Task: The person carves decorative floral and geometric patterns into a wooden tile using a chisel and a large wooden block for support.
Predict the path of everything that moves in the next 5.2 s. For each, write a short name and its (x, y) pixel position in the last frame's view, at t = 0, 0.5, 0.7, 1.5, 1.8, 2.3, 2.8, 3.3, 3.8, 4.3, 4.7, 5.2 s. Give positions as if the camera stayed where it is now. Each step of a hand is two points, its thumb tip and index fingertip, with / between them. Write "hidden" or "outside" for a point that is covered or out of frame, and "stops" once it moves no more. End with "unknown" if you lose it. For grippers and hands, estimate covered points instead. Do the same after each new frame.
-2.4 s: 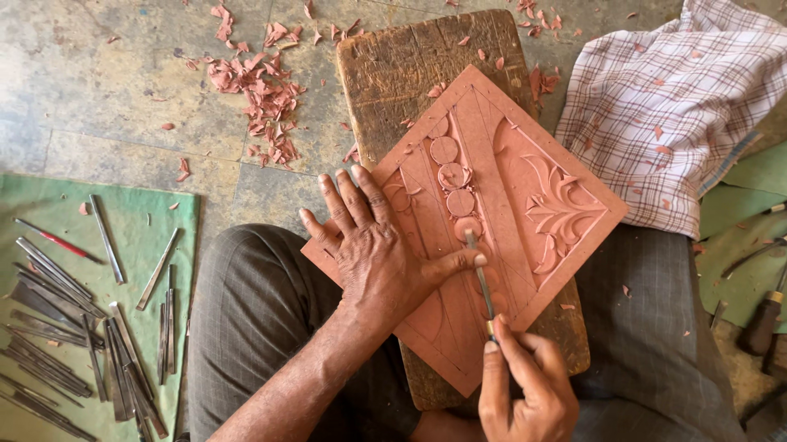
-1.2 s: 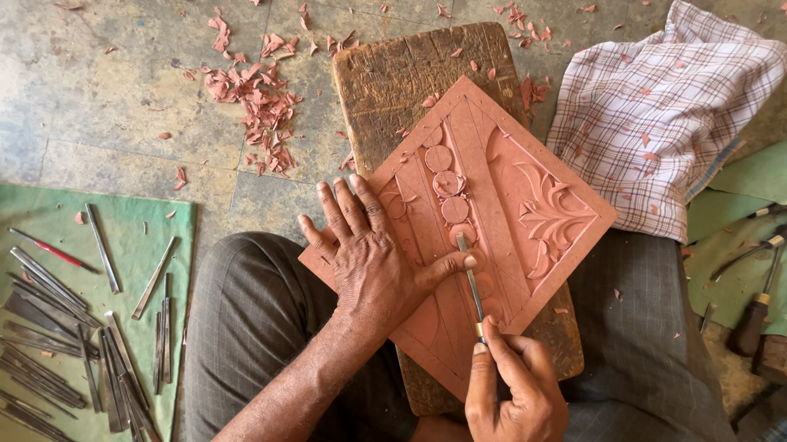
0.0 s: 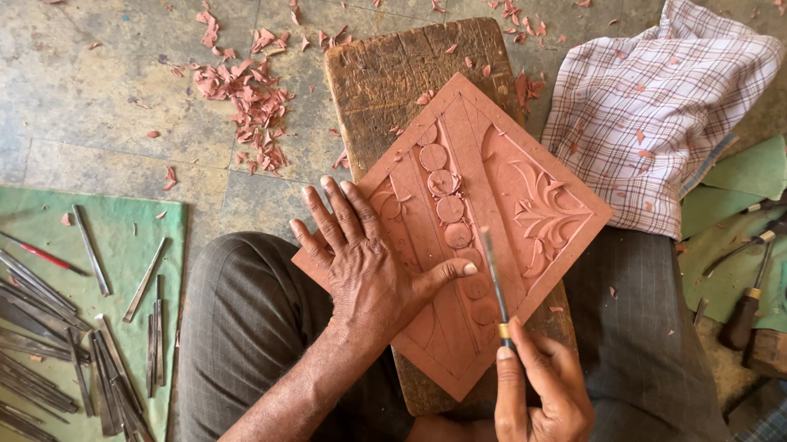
chisel with black handle and brass ferrule: (504, 319) (492, 321) (493, 314) (500, 309) (505, 309) (509, 301) (508, 295) (506, 296) (501, 297) (499, 296) (535, 306) (497, 336)
left hand: (467, 271)/(339, 188) (479, 262)/(337, 184) (476, 259)/(340, 186) (476, 253)/(341, 182) (474, 254)/(341, 183) (472, 249)/(338, 180) (469, 247)/(339, 183) (470, 246)/(340, 182) (467, 248)/(337, 182) (463, 245)/(336, 179) (424, 173)/(297, 131) (482, 266)/(346, 192)
right hand: (505, 349)/(518, 321) (497, 350)/(505, 324) (499, 343)/(506, 315) (508, 337)/(511, 308) (513, 340)/(515, 308) (525, 332)/(523, 302) (523, 323)/(519, 290) (521, 327)/(519, 294) (515, 329)/(512, 296) (510, 327)/(513, 297) (546, 355)/(556, 318) (510, 380)/(511, 351)

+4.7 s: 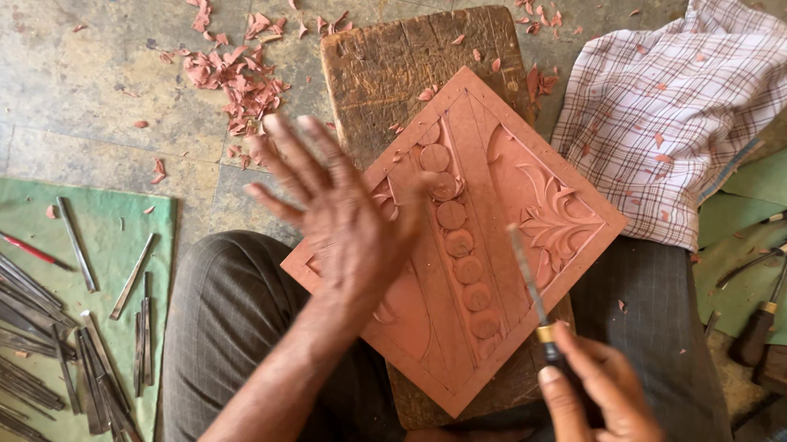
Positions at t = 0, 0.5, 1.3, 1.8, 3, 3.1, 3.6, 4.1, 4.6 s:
chisel with black handle and brass ferrule: (542, 319) (500, 342) (492, 337) (493, 338) (506, 308) (509, 310) (517, 308) (524, 311) (530, 304)
left hand: (430, 172)/(295, 122) (488, 275)/(346, 189) (484, 272)/(348, 186) (484, 270)/(347, 185) (477, 254)/(346, 179) stops
right hand: (550, 372)/(564, 334) (511, 388)/(514, 360) (501, 379)/(501, 349) (504, 380)/(507, 351) (519, 350)/(526, 319) (526, 354)/(531, 321) (539, 350)/(542, 314) (547, 347)/(546, 312) (560, 343)/(556, 310)

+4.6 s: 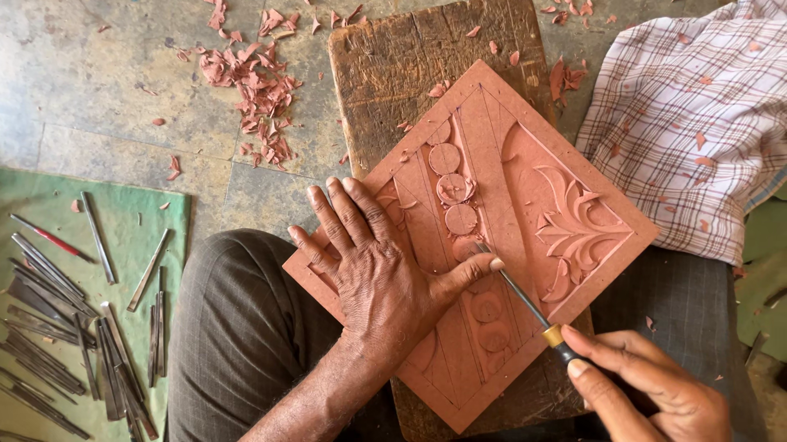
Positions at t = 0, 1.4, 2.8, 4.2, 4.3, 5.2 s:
chisel with black handle and brass ferrule: (545, 324) (566, 331) (516, 336) (538, 324) (539, 323) (527, 350)
left hand: (491, 271)/(346, 188) (493, 283)/(346, 187) (489, 272)/(347, 188) (489, 269)/(345, 187) (489, 270)/(343, 189) (492, 294)/(348, 190)
right hand: (577, 370)/(574, 333) (577, 386)/(585, 344) (528, 377)/(533, 346) (564, 368)/(560, 326) (567, 370)/(564, 330) (536, 394)/(543, 361)

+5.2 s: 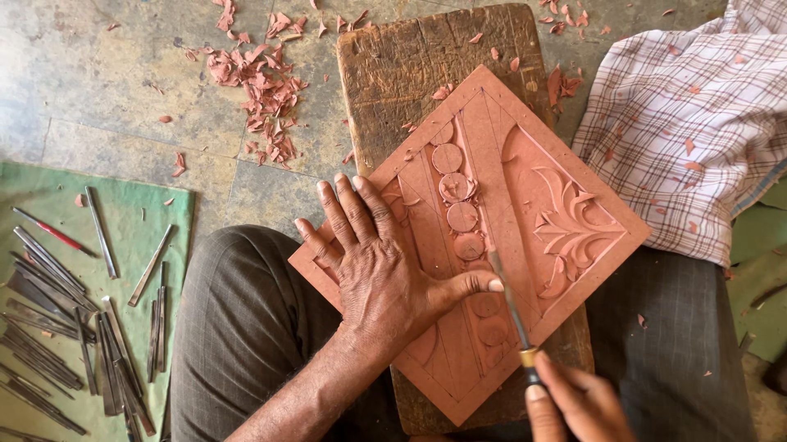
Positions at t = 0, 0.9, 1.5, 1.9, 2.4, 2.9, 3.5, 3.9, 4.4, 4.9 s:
chisel with black handle and brass ferrule: (524, 344) (511, 330) (516, 324) (516, 326) (524, 331) (521, 334) (518, 330) (512, 322) (521, 333) (526, 329)
left hand: (490, 287)/(352, 186) (490, 270)/(352, 184) (489, 269)/(353, 185) (490, 270)/(355, 186) (490, 272)/(357, 183) (491, 285)/(351, 184) (488, 277)/(348, 185) stops
right hand: (533, 386)/(539, 354) (526, 373)/(531, 343) (528, 368)/(535, 334) (529, 367)/(534, 336) (537, 367)/(540, 334) (531, 377)/(535, 345) (531, 370)/(534, 342) (528, 361)/(534, 335) (536, 370)/(538, 342) (546, 372)/(548, 338)

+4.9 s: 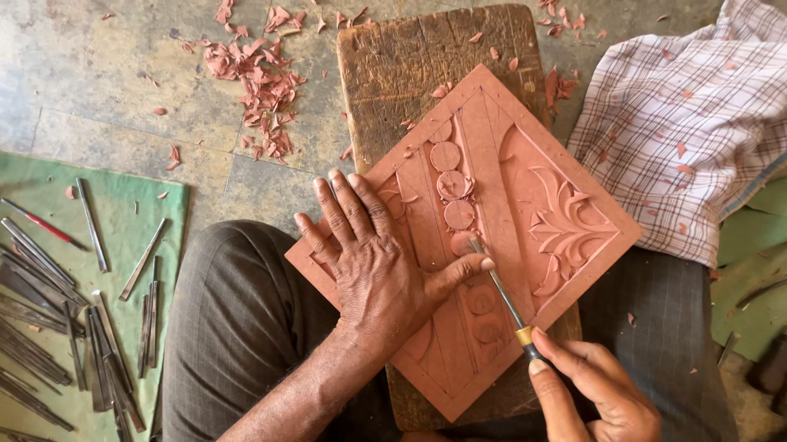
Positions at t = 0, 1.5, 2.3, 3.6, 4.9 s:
chisel with black handle and brass ferrule: (519, 323) (514, 319) (496, 314) (495, 323) (577, 356)
left hand: (486, 266)/(348, 182) (477, 261)/(349, 184) (469, 256)/(346, 181) (472, 264)/(349, 185) (441, 348)/(434, 264)
right hand: (538, 364)/(541, 332) (532, 360)/(531, 326) (508, 357)/(510, 324) (502, 369)/(508, 335) (584, 417)/(596, 383)

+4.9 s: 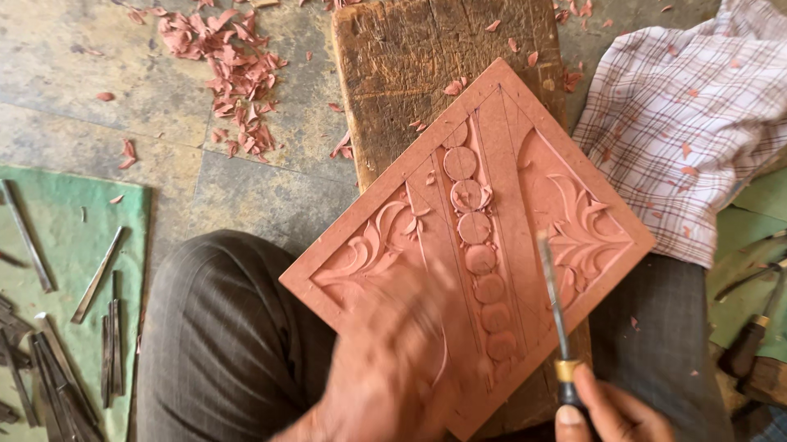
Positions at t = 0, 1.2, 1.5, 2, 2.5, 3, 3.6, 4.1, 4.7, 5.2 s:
chisel with black handle and brass ferrule: (564, 352) (526, 353) (520, 344) (512, 346) (508, 343) (516, 347) (508, 347) (530, 350) (520, 345) (562, 350)
left hand: (453, 366)/(449, 281) (480, 374)/(506, 310) (478, 376)/(499, 306) (484, 367)/(493, 305) (482, 375)/(488, 301) (476, 367)/(486, 303) (487, 382)/(490, 300) (485, 369)/(490, 297) (481, 378)/(496, 297) (483, 362)/(493, 298)
right hand: (572, 411)/(583, 378) (540, 395)/(543, 368) (532, 393)/(537, 361) (512, 396)/(523, 364) (508, 387)/(517, 355) (515, 393)/(532, 359) (507, 394)/(517, 358) (524, 400)/(540, 366) (531, 397)/(537, 362) (559, 402)/(576, 362)

